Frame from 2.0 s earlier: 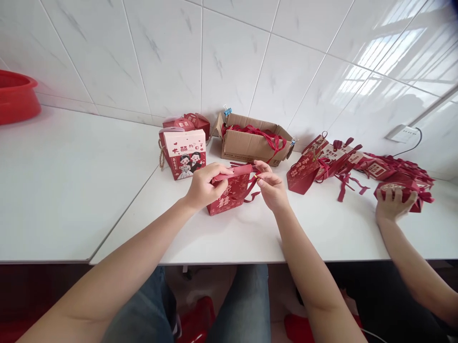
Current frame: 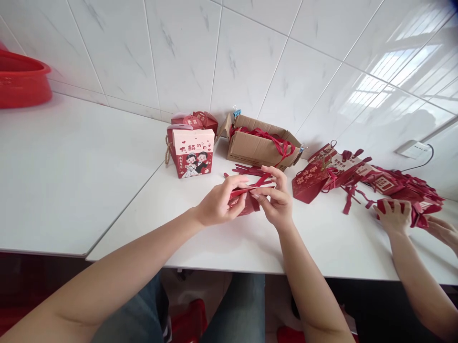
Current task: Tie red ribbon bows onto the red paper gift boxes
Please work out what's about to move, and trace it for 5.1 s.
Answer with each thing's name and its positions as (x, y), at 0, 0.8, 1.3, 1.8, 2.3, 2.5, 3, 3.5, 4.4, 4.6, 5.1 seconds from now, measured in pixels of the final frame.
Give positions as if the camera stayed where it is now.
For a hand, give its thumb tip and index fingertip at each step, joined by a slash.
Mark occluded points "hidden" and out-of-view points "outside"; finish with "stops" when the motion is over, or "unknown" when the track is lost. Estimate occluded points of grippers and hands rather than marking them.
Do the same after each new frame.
red gift box with gold characters: (247, 201) (248, 205) (247, 202) (242, 210) (238, 209) stops
short red ribbon strip: (250, 188) (253, 189) (230, 193) (243, 176) (241, 186) (238, 188) (238, 191) stops
left hand: (244, 196)/(250, 181) (245, 196)/(245, 171) (219, 199)/(216, 202) (246, 158)/(239, 162) (246, 182)/(248, 180) (245, 187)/(243, 188) (246, 192)/(248, 191) (247, 198)/(249, 196) stops
right hand: (255, 193)/(251, 194) (253, 189)/(263, 189) (257, 187)/(266, 188) (248, 203)/(260, 204) (247, 206)/(259, 206) (246, 207)/(257, 207) (245, 208)/(256, 208) (245, 207)/(256, 206) (249, 204)/(253, 203) stops

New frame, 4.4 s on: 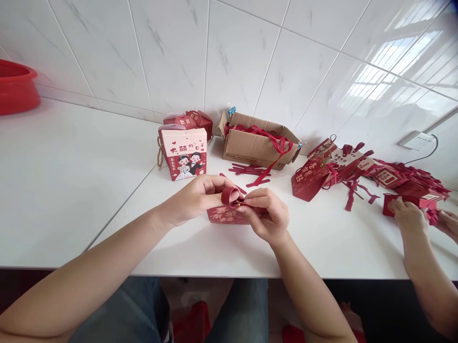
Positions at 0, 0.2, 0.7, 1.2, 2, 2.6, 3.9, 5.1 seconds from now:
red gift box with gold characters: (228, 213) (228, 213) (226, 213) (227, 213) (228, 214) (238, 190) (237, 204) (238, 203)
short red ribbon strip: (229, 194) (229, 194) (228, 196) (228, 196) (230, 207) (234, 210) (228, 200) (228, 197)
left hand: (238, 199)/(240, 201) (238, 199)/(243, 201) (238, 201)/(243, 202) (240, 197)/(243, 200) (234, 206)/(243, 208) (234, 209)/(240, 204) (234, 207)/(239, 201) (235, 202)/(239, 197)
right hand: (242, 207)/(246, 208) (242, 207)/(245, 208) (242, 211)/(245, 210) (242, 211)/(245, 210) (243, 209)/(246, 209) (246, 203)/(244, 208) (241, 205)/(237, 198) (244, 200)/(237, 197)

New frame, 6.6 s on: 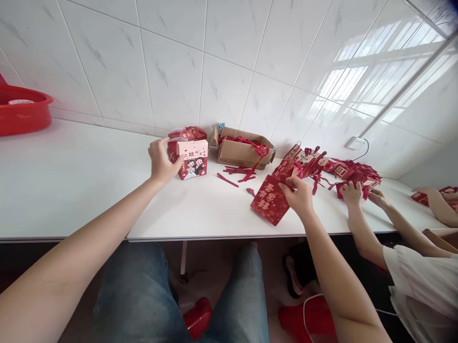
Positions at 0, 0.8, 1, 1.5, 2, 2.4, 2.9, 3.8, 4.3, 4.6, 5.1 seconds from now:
red gift box with gold characters: (271, 200) (284, 188) (286, 184) stops
red and pink gift box with cartoon couple: (192, 159) (190, 160) (193, 159) (194, 161) (210, 171) (214, 178) (219, 181) (218, 188) stops
short red ribbon strip: (251, 191) (251, 191) (251, 191) (256, 190) (255, 189) (254, 196) (256, 224) hidden hidden hidden (218, 178)
left hand: (184, 159)/(172, 140) (187, 169)/(175, 160) (187, 168)/(172, 155) (187, 169)/(179, 161) (197, 179)/(192, 168) (200, 182)/(197, 172) (216, 173)/(212, 168) (218, 177)/(216, 176) (221, 181)/(219, 182) stops
right hand: (279, 183)/(282, 184) (282, 199)/(294, 195) (283, 192)/(304, 186) (257, 201)/(257, 191) (254, 199)/(257, 198) (252, 212)/(253, 205) (261, 241)/(255, 237) (226, 186)/(226, 186) (230, 184)/(225, 184) (230, 184)/(227, 185) (232, 183)/(229, 184)

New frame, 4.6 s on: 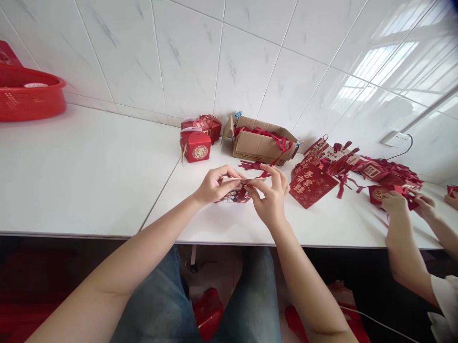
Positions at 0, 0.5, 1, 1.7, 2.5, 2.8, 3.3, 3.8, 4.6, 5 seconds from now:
red and pink gift box with cartoon couple: (234, 191) (234, 190) (239, 188) (241, 190) (251, 190) (250, 193) (247, 220) (245, 256) (259, 262) (262, 256)
short red ribbon strip: hidden (244, 179) hidden hidden (258, 195) (260, 201) (245, 200) (249, 216) (260, 244) (260, 246)
left hand: (241, 182)/(241, 182) (242, 182)/(243, 181) (247, 195)/(243, 185) (247, 191)/(237, 188) (245, 208)/(242, 210) (246, 212)/(241, 211) (221, 201)/(220, 192) (250, 198)/(247, 198) (268, 241)/(274, 236) (265, 245)/(279, 240)
right hand: (251, 184)/(247, 184) (253, 182)/(249, 183) (251, 186)/(250, 184) (245, 190)/(246, 190) (270, 178)/(275, 185) (273, 182)/(278, 189) (270, 201)/(277, 206) (262, 238)/(264, 242) (278, 258)/(271, 259) (278, 257)/(269, 256)

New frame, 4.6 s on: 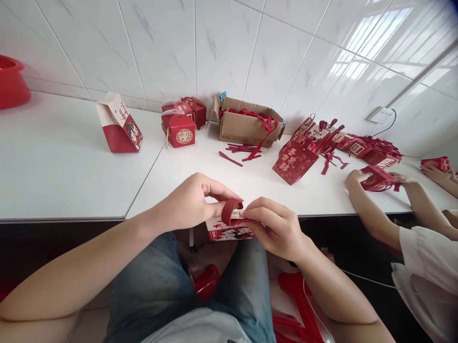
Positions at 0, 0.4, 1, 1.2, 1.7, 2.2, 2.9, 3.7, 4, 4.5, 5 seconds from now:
red and pink gift box with cartoon couple: (230, 224) (233, 219) (233, 226) (232, 226) (233, 205) (228, 224) (223, 214) (234, 214) (231, 211) (229, 206) (233, 198)
short red ribbon strip: (230, 209) (230, 211) (231, 214) (230, 216) (235, 230) (232, 225) (220, 214) (233, 188) (229, 183) (228, 176) (234, 177)
left hand: (238, 206)/(245, 202) (235, 210)/(248, 205) (232, 214)/(246, 215) (232, 213)/(246, 216) (232, 223)/(245, 218) (226, 213)/(240, 218) (229, 218)/(239, 211) (243, 192)/(242, 196) (240, 188)/(238, 191) (234, 179)/(236, 177) (233, 183)/(238, 176)
right hand: (247, 220)/(240, 221) (248, 220)/(238, 219) (248, 224)/(240, 221) (248, 225)/(239, 222) (251, 223)/(241, 225) (246, 216)/(242, 212) (240, 216)/(233, 215) (240, 200)/(241, 198) (236, 197)/(238, 194) (232, 186)/(235, 183) (238, 183)/(240, 180)

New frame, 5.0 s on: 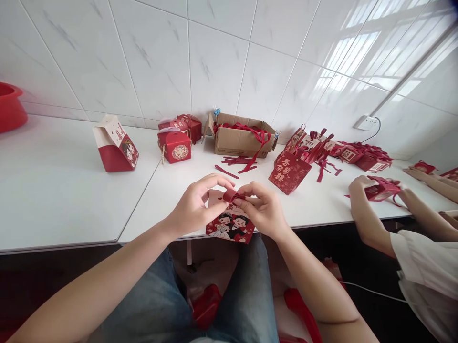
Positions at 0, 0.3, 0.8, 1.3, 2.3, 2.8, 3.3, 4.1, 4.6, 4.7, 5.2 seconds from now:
red and pink gift box with cartoon couple: (230, 217) (236, 213) (246, 207) (246, 204) (279, 161) (289, 153) (285, 148) stops
short red ribbon strip: (230, 195) (240, 188) (246, 182) (248, 179) hidden hidden hidden hidden hidden hidden hidden
left hand: (230, 202)/(234, 194) (241, 192)/(240, 190) (255, 181)/(249, 180) (258, 175)/(249, 174) (206, 183)/(207, 181) (206, 183)/(207, 181) (205, 183)/(206, 178) (212, 163)/(199, 150) (206, 159)/(204, 158) stops
right hand: (235, 201)/(237, 198) (239, 197)/(241, 193) (246, 192)/(248, 189) (248, 190)/(251, 181) (282, 166)/(291, 162) (292, 158)/(306, 156) (238, 143)/(238, 132) (239, 164)/(236, 166) (230, 157)/(233, 156) (231, 146)/(234, 153) (231, 157)/(227, 155)

